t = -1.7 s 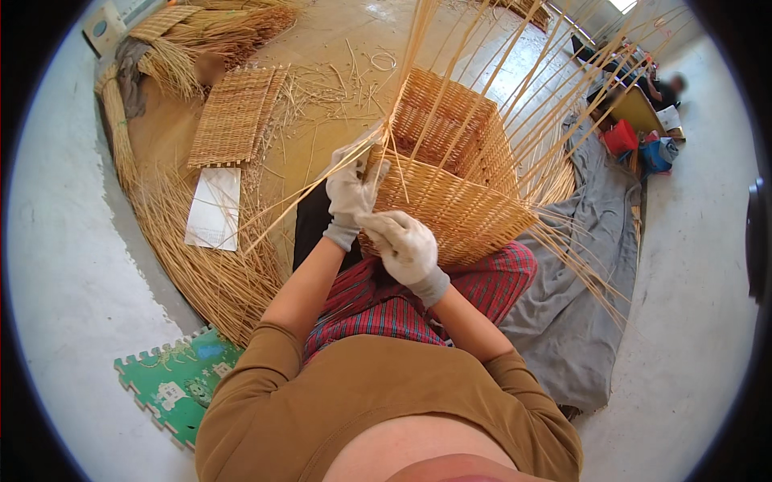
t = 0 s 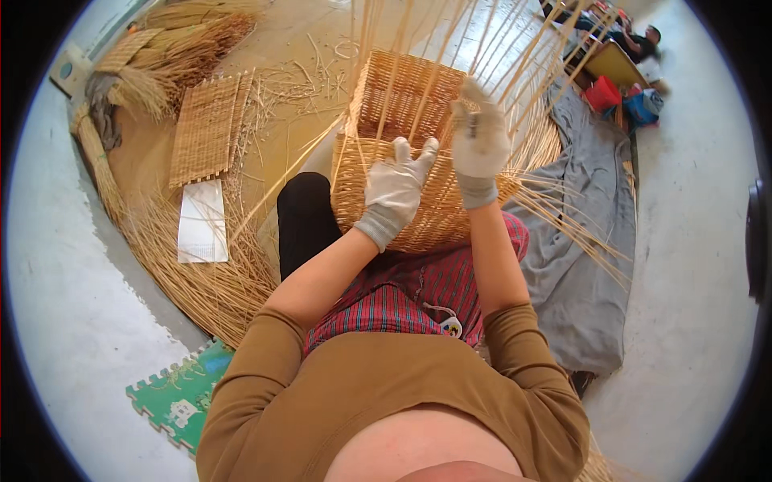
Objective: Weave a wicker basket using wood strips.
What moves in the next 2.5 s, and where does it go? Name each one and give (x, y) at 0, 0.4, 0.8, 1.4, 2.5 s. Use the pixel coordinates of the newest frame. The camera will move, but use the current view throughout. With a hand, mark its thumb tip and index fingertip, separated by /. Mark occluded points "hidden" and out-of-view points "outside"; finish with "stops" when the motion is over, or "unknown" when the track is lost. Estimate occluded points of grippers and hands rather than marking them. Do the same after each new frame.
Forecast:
square wicker basket: (410, 151) (433, 156) stops
thin wicker strip: (289, 172) (363, 198) (434, 156) hidden hidden
left hand: (415, 172)/(423, 136) (382, 146)/(364, 116) (394, 145)/(369, 117) (369, 112)/(370, 105) (402, 168)/(418, 133)
right hand: (453, 112)/(456, 93) (358, 193)/(357, 167) (414, 197)/(409, 183) (377, 82)/(368, 76) (495, 161)/(523, 136)

